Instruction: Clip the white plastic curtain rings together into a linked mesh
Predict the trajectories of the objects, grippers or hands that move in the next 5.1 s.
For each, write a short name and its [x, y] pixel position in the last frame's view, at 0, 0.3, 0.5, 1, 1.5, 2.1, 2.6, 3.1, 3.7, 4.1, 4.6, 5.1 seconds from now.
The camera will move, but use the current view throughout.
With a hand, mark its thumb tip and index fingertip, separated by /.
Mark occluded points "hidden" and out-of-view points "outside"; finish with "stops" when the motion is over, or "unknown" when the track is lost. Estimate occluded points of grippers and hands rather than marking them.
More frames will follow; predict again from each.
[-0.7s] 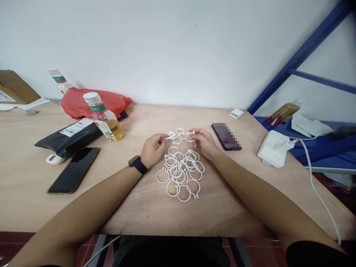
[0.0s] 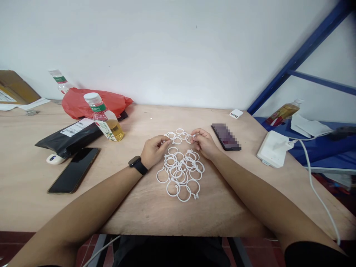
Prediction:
white plastic curtain ring: [190, 138] [190, 139] [191, 141] [190, 142] [193, 143] [189, 153] hidden hidden hidden hidden hidden hidden
white plastic curtain ring: [180, 131] [180, 131] [180, 131] [180, 131] [180, 131] [180, 131] [180, 143] [177, 145] [187, 140] [190, 143] [193, 150] hidden
left hand: [170, 141]/[170, 142] [164, 140]/[172, 136] [164, 141]/[172, 136] [163, 143]/[171, 138] [161, 144]/[171, 144] [175, 150]/[178, 145] [169, 142]/[172, 142] [173, 146]/[177, 141] [168, 141]/[171, 136] [164, 142]/[170, 141] [161, 144]/[167, 145] [166, 147]/[175, 149]
right hand: [194, 138]/[193, 135] [194, 138]/[192, 136] [194, 137]/[192, 137] [196, 140]/[194, 138] [195, 139]/[192, 137] [187, 143]/[181, 139] [186, 146]/[182, 146] [181, 147]/[179, 148] [190, 138]/[188, 135] [195, 140]/[192, 139] [192, 143]/[187, 144] [188, 142]/[181, 138]

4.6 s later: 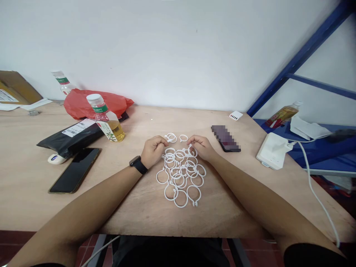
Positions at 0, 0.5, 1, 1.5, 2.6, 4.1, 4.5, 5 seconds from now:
left hand: [161, 145]/[167, 146] [166, 148]/[175, 150] [167, 146]/[172, 141] [167, 144]/[168, 145] [165, 141]/[170, 140] [162, 145]/[170, 147] [164, 147]/[172, 145] [166, 144]/[172, 142]
right hand: [192, 144]/[187, 145] [188, 143]/[181, 139] [187, 144]/[181, 142] [189, 141]/[185, 140] [192, 141]/[186, 141] [189, 143]/[184, 141] [186, 139]/[182, 137] [176, 138]/[175, 139]

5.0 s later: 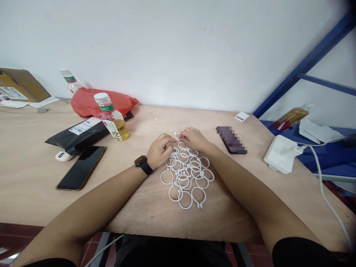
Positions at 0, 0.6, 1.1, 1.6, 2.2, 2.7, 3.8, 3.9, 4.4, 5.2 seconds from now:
white plastic curtain ring: [179, 137] [183, 147] [182, 147] [177, 150] [180, 153] [180, 149] [184, 149] stops
left hand: [172, 145]/[177, 143] [176, 148]/[182, 144] [176, 146]/[181, 142] [171, 145]/[179, 144] [177, 151]/[184, 149] [177, 149]/[184, 144] [182, 152]/[183, 149] [182, 151]/[181, 148] [180, 152]/[180, 150] [181, 153]/[182, 152]
right hand: [181, 138]/[180, 140] [189, 148]/[187, 150] [188, 146]/[187, 149] [189, 145]/[186, 143] [180, 152]/[182, 155] [183, 151]/[182, 151] [186, 150]/[184, 150] stops

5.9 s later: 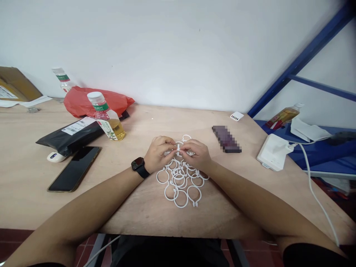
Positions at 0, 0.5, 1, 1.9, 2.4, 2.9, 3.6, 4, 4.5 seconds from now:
white plastic curtain ring: [178, 149] [178, 150] [169, 142] [159, 131] stops
white plastic curtain ring: [186, 138] [186, 138] [186, 138] [189, 141] [178, 147] [177, 148] [165, 138] stops
left hand: [177, 151]/[177, 149] [177, 150]/[177, 150] [173, 144]/[174, 142] [172, 143]/[173, 139] [177, 149]/[178, 147] [177, 148]/[177, 147] [164, 136]/[164, 133] [173, 145]/[174, 141] [177, 148]/[178, 144]
right hand: [181, 150]/[181, 152] [181, 149]/[181, 151] [185, 141]/[183, 140] [187, 140]/[185, 138] [179, 148]/[177, 146] [179, 148]/[178, 148] [183, 148]/[177, 147] [182, 146]/[182, 142] [181, 147]/[180, 141]

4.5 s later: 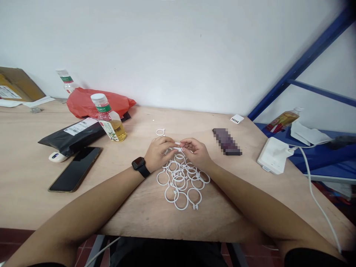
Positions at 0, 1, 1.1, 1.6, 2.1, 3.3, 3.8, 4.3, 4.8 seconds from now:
white plastic curtain ring: [179, 146] [178, 151] [179, 151] [179, 151] [190, 140] [176, 141] stops
left hand: [177, 150]/[179, 146] [178, 151]/[178, 150] [176, 151]/[178, 151] [177, 151]/[178, 151] [165, 143]/[169, 141] [174, 147]/[175, 144] [177, 151]/[176, 149] [177, 153]/[178, 152] [174, 148]/[176, 145]
right hand: [181, 148]/[181, 143] [180, 149]/[178, 150] [178, 152]/[178, 153] [180, 150]/[180, 151] [190, 139]/[188, 139] [179, 151]/[176, 148] [179, 150]/[176, 148] [180, 151]/[177, 152] [185, 144]/[181, 143]

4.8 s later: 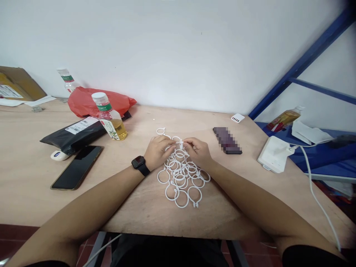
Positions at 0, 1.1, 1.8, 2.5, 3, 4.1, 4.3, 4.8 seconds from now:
white plastic curtain ring: hidden [181, 148] [178, 148] [179, 148] [167, 139] hidden hidden hidden
left hand: [174, 146]/[176, 144] [176, 150]/[178, 148] [178, 152]/[176, 150] [178, 150]/[177, 149] [169, 139]/[169, 137] [179, 151]/[179, 148] stops
right hand: [185, 143]/[181, 142] [185, 147]/[186, 148] [180, 150]/[178, 149] [182, 149]/[178, 148] [185, 145]/[181, 145] [181, 149]/[178, 149] [180, 148]/[179, 148] [181, 149]/[180, 151]

